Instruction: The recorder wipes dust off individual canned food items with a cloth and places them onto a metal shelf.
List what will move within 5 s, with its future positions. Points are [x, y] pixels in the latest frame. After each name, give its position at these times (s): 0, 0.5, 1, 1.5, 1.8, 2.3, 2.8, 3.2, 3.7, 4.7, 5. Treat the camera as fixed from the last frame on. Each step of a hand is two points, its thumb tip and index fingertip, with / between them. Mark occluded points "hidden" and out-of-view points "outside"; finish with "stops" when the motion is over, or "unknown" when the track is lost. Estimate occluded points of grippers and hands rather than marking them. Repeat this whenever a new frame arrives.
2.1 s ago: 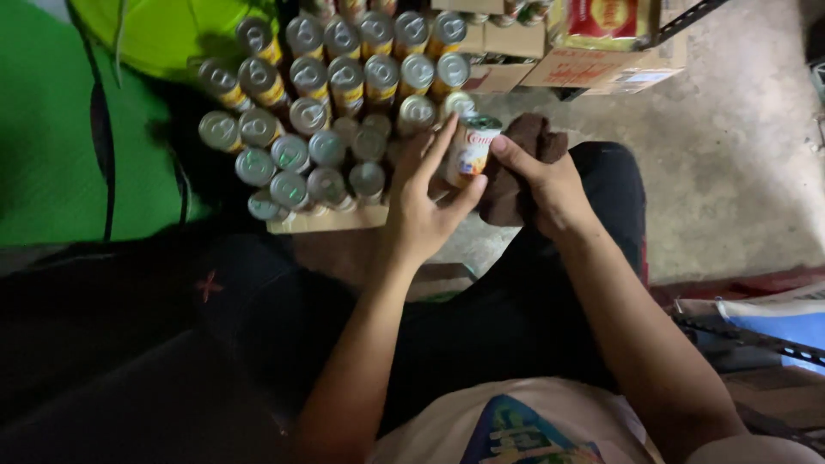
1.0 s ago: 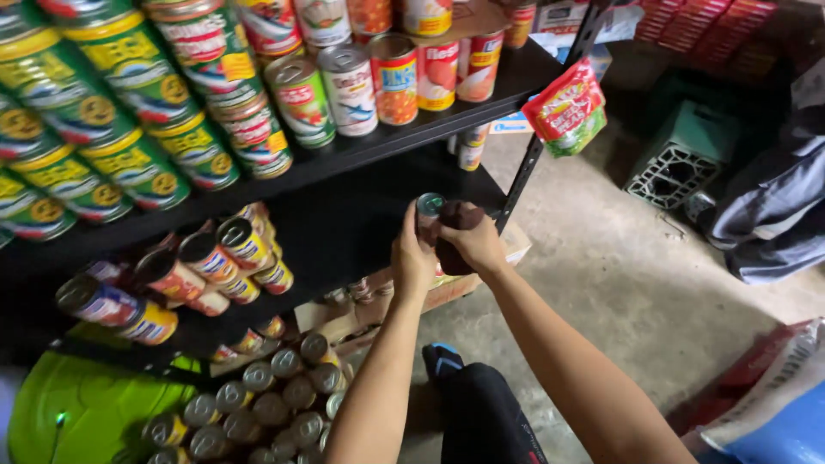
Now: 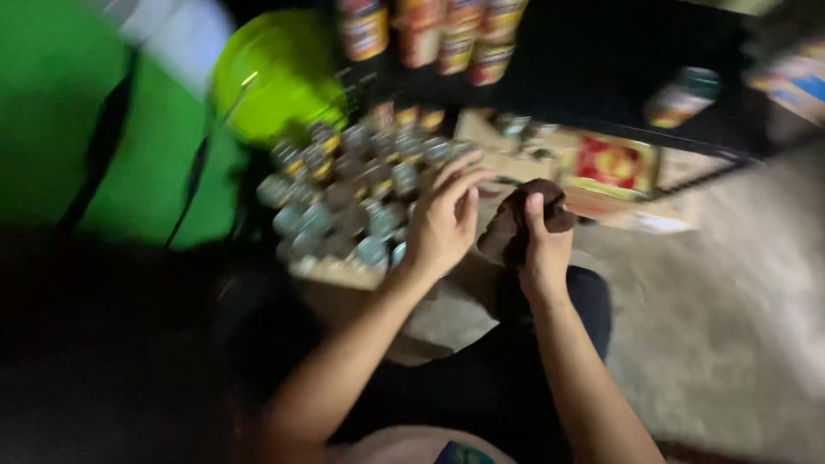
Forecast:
brown cloth: [518, 222] [342, 258] [308, 261] [411, 231] [447, 235] [417, 235] [392, 244] [397, 223] [404, 233] [399, 220] [417, 224]
white-labelled tuna can with green lid: [306, 253] [306, 253] [324, 248] [359, 239] [430, 216] [429, 209] [412, 202] [412, 223] [416, 228] [402, 218] [417, 230]
left hand: [473, 191]/[497, 175] [277, 252]/[256, 227] [315, 250]/[294, 239] [354, 259]/[341, 206] [410, 187]/[437, 181] [399, 205]/[433, 196] [376, 200]/[411, 205] [398, 217]/[418, 208] [393, 209]/[411, 213] [369, 201]/[411, 193] [386, 212]/[407, 202]
right hand: [529, 193]/[543, 190] [324, 232]/[358, 207] [288, 232]/[309, 227] [410, 206]/[422, 200] [432, 235]/[437, 199] [425, 280]/[409, 217] [411, 288]/[381, 225] [419, 262]/[396, 189] [419, 251]/[390, 236] [409, 248]/[405, 187] [415, 241]/[415, 182]

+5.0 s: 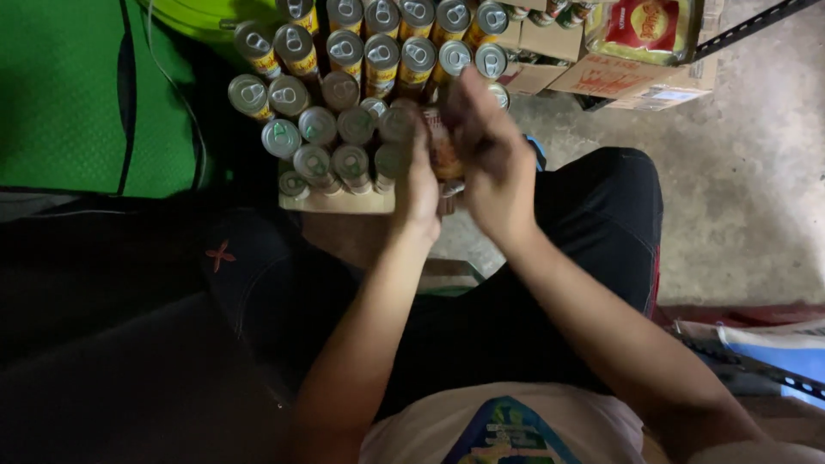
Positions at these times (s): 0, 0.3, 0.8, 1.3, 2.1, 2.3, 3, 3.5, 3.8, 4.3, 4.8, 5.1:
brown cloth: [469, 135] [441, 191] [448, 182] [471, 170] [493, 153] [483, 151] [522, 179] [493, 150] [506, 150] [497, 157] [498, 135] [504, 168]
white-labelled tuna can with green lid: [441, 142] [422, 121] [413, 125] [430, 109] [431, 119] [435, 118] [446, 115] [440, 131] [444, 131] [448, 135] [444, 126] [436, 110]
left hand: [411, 125]/[423, 107] [393, 115]/[419, 112] [364, 88]/[408, 115] [409, 109]/[430, 123] [418, 108]/[426, 116] [420, 117]/[440, 110] [477, 135]/[438, 78] [458, 155]/[456, 101] [452, 142]/[460, 104] [448, 137]/[452, 108] [447, 137]/[450, 104] [467, 127]/[407, 86]
right hand: [463, 158]/[468, 76] [460, 231]/[433, 155] [452, 203]/[436, 143] [451, 159]/[459, 134] [480, 152]/[480, 127] [491, 151]/[476, 113] [505, 169]/[517, 137] [466, 137]/[477, 113] [478, 128]/[499, 123] [488, 164]/[481, 136] [481, 135]/[490, 105] [477, 145]/[488, 128]

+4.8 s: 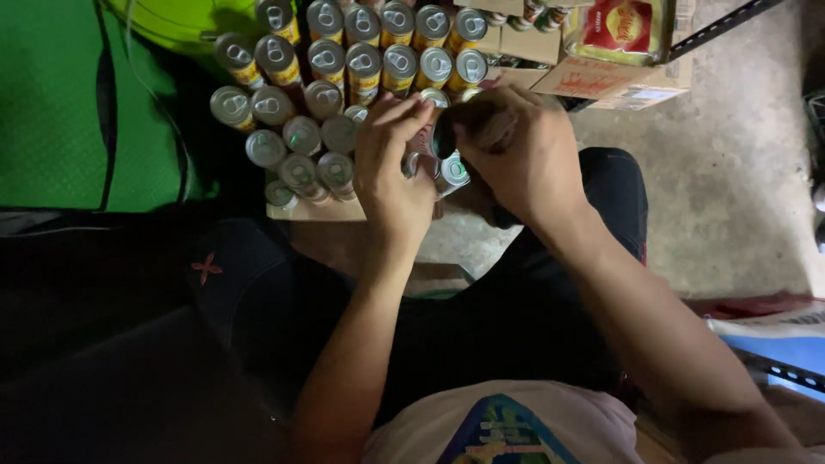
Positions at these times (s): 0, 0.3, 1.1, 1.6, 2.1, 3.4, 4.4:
brown cloth: [480, 135] [487, 168] [539, 178] [673, 107] [707, 34] [518, 133] [400, 154]
white-labelled tuna can with green lid: [423, 129] [414, 112] [513, 129] [698, 26] outside outside hidden
left hand: [430, 139]/[430, 106] [449, 128]/[388, 89] [490, 158]/[460, 121] [607, 82]/[611, 28] [643, 16]/outside [447, 64]/[467, 53] [265, 180]/[267, 188]
right hand: [463, 136]/[471, 106] [459, 146]/[470, 129] [513, 142]/[521, 163] [675, 73]/[681, 63] outside [551, 77]/[522, 94] [407, 85]/[398, 116]

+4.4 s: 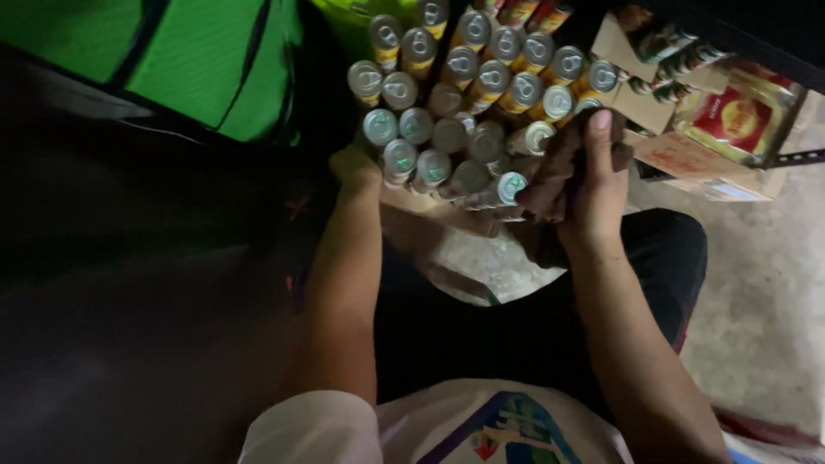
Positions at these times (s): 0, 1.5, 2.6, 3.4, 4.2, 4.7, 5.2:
brown cloth: [565, 174] [570, 173] [611, 142] [542, 189] [595, 151] [581, 191] [574, 182]
white-labelled tuna can with green lid: hidden [569, 133] [561, 160] [540, 114] [545, 151] [521, 105] [531, 126]
left hand: [368, 154]/[365, 161] [557, 129]/[567, 115] [561, 122]/[566, 123] [541, 101]/[531, 103] [547, 115]/[544, 115] [501, 77]/[523, 83] [524, 118]/[531, 124]
right hand: [608, 119]/[575, 141] [551, 203]/[571, 139] [594, 126]/[623, 76] [521, 190]/[550, 132] [575, 140]/[576, 181] [597, 171]/[605, 162] [581, 171]/[568, 154]

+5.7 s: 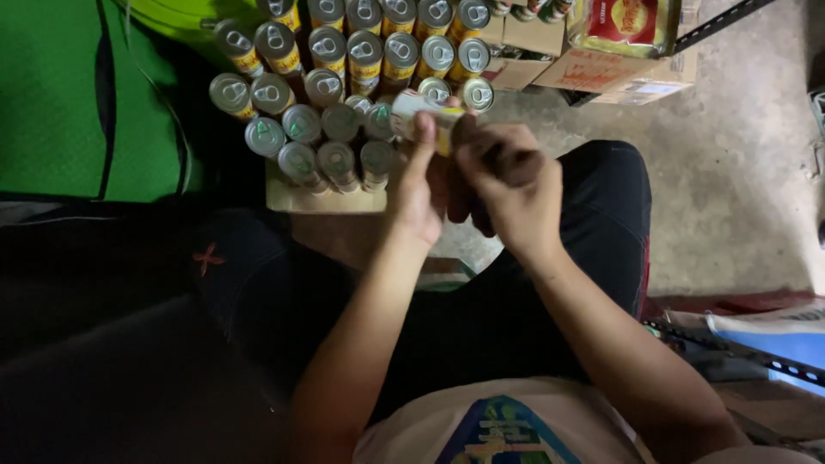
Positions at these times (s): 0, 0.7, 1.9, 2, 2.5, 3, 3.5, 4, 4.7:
brown cloth: [490, 178] [481, 168] [494, 151] [504, 149] [484, 156] [491, 158] [531, 172] [523, 168] [584, 169]
white-labelled tuna can with green lid: [428, 122] [429, 125] [442, 121] [443, 122] [440, 127] [436, 130] [439, 122] [469, 121] [538, 127]
left hand: [426, 108]/[441, 104] [417, 113]/[427, 119] [450, 133]/[456, 92] [438, 139]/[461, 92] [446, 142]/[461, 96] [432, 136]/[459, 98] [471, 137]/[440, 89] [489, 146]/[455, 104] [526, 164]/[496, 116]
right hand: [457, 138]/[473, 161] [467, 179]/[474, 148] [479, 122]/[491, 112] [480, 119]/[498, 110] [478, 165]/[471, 131] [464, 165]/[476, 138] [530, 129]/[536, 152] [481, 145]/[491, 127] [542, 137]/[551, 141]

